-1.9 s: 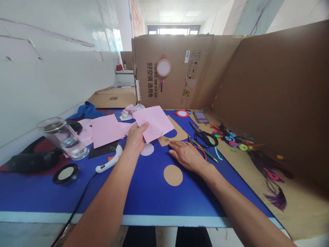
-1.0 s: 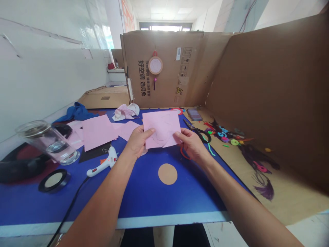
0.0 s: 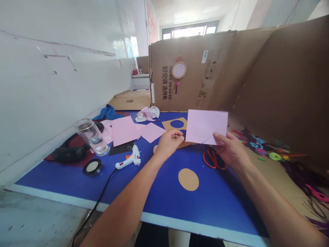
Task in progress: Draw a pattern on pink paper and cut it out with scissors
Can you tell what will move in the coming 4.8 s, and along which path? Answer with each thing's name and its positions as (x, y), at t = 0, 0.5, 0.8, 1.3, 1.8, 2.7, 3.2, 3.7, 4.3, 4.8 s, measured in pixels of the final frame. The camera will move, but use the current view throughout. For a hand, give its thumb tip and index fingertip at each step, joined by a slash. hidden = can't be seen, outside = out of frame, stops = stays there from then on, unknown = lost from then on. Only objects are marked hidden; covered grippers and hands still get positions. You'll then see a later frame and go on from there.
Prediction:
small pink paper with drawn pattern: (207, 127) (207, 127) (207, 127) (205, 126) (204, 128) (204, 128) (205, 128) (204, 128) (198, 132) (188, 150)
long pink paper sheet: (125, 130) (125, 130) (125, 130) (125, 130) (125, 130) (121, 127) (124, 127) (131, 116) (143, 97) (151, 98)
left hand: (185, 139)/(184, 137) (158, 128)/(157, 124) (157, 138)/(154, 132) (154, 135)/(154, 133) (138, 131)/(136, 124) (135, 137)/(136, 137) (133, 129)/(132, 129) unknown
right hand: (212, 134)/(214, 129) (213, 133)/(214, 129) (214, 133)/(214, 129) (212, 132)/(213, 128) (211, 134)/(211, 129) (211, 134)/(211, 130) (211, 134)/(211, 129) (211, 134)/(212, 129) (209, 136)/(208, 132) (198, 147)/(197, 141)

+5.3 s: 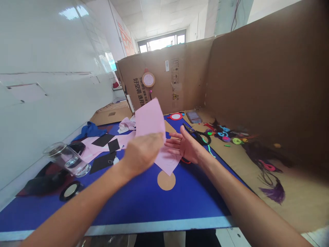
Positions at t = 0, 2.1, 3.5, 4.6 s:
long pink paper sheet: (150, 122) (119, 128) (140, 141) (147, 128)
left hand: (158, 143)/(163, 142) (115, 137)/(115, 134) (134, 138)/(134, 139) (153, 144)/(159, 134)

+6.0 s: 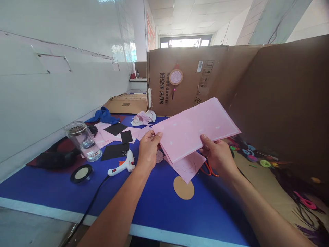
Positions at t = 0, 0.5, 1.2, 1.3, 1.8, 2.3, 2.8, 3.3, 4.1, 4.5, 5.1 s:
small pink paper with drawn pattern: (187, 165) (187, 165) (187, 165) (187, 165) (187, 165) (184, 160) (184, 160) (188, 154) (183, 139) (179, 145) (178, 145)
long pink paper sheet: (194, 129) (202, 125) (210, 122) (216, 119) (196, 121) (147, 114) (153, 127) (153, 129) (157, 134) (161, 145) (158, 140)
left hand: (165, 132)/(161, 132) (175, 143)/(169, 135) (171, 143)/(162, 127) (180, 148)/(173, 127) (170, 145)/(180, 129) (154, 128)/(154, 126) (153, 129)/(152, 124) (150, 130)/(149, 123) (166, 136)/(169, 132) (161, 130)/(175, 132) (170, 138)/(170, 136)
right hand: (200, 135)/(201, 136) (207, 132)/(206, 134) (212, 129)/(212, 137) (211, 129)/(211, 138) (192, 141)/(192, 142) (192, 152)/(197, 147) (193, 158)/(200, 154) (202, 148)/(200, 148) (196, 139)/(197, 142) (191, 143)/(194, 147) (191, 143)/(193, 147)

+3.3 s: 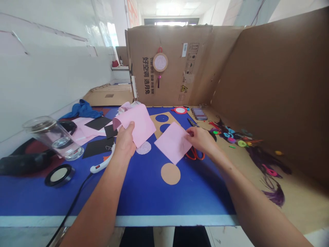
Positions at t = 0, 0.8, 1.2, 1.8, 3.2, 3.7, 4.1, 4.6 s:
small pink paper with drawn pattern: (174, 143) (166, 128) (163, 135) (162, 136) (172, 150) (172, 153) (167, 156) (166, 139)
long pink paper sheet: (136, 121) (141, 126) (146, 137) (143, 132) (174, 124) (171, 126) (168, 126) (185, 117)
left hand: (134, 122)/(132, 115) (151, 127)/(154, 123) (144, 121)/(159, 122) (154, 129)/(155, 127) (167, 140)/(168, 137) (164, 134)/(163, 133) (162, 135)/(159, 130) (150, 124)/(154, 126)
right hand: (187, 136)/(185, 136) (179, 127)/(182, 131) (175, 132)/(179, 136) (175, 132)/(178, 135) (178, 129)/(178, 127) (175, 131)/(174, 129) (172, 138)/(170, 135) (179, 128)/(178, 126)

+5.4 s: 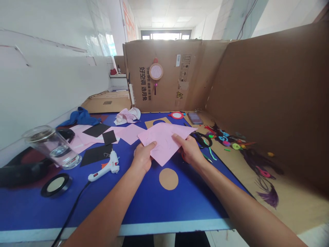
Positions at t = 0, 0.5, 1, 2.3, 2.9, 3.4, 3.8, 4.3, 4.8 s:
small pink paper with drawn pattern: (160, 143) (157, 143) (150, 139) (148, 137) (150, 139) stops
long pink paper sheet: (181, 131) (175, 135) (168, 130) (173, 123) (176, 126) stops
red-handled scissors: (191, 160) (191, 160) (190, 151) (214, 152) (210, 152) (205, 151) stops
left hand: (158, 143)/(153, 137) (155, 143)/(151, 139) (148, 140)/(144, 135) (148, 136)/(141, 127) (149, 137)/(143, 127) stops
right hand: (171, 134)/(173, 136) (194, 154)/(195, 151) (189, 155)/(188, 148) (184, 157)/(184, 164) (181, 157)/(182, 165) (179, 158)/(179, 164) (181, 155)/(177, 163) (182, 155)/(178, 163) (182, 156)/(175, 162)

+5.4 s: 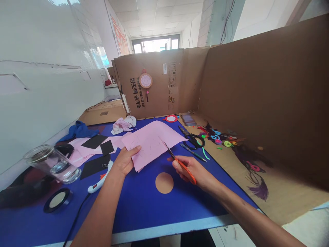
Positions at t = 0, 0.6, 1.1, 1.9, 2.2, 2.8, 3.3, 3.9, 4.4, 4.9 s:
long pink paper sheet: (170, 133) (171, 133) (170, 134) (171, 135) (175, 134) (175, 136) (172, 136) (171, 133) (175, 135) (176, 136)
right hand: (171, 161)/(169, 167) (170, 160)/(170, 168) (170, 160)/(171, 168) (170, 160)/(174, 169) (169, 161)/(175, 169) (169, 160)/(176, 170) (168, 158)/(176, 169) (168, 163)/(173, 169) (165, 164)/(174, 168) (164, 159)/(171, 167)

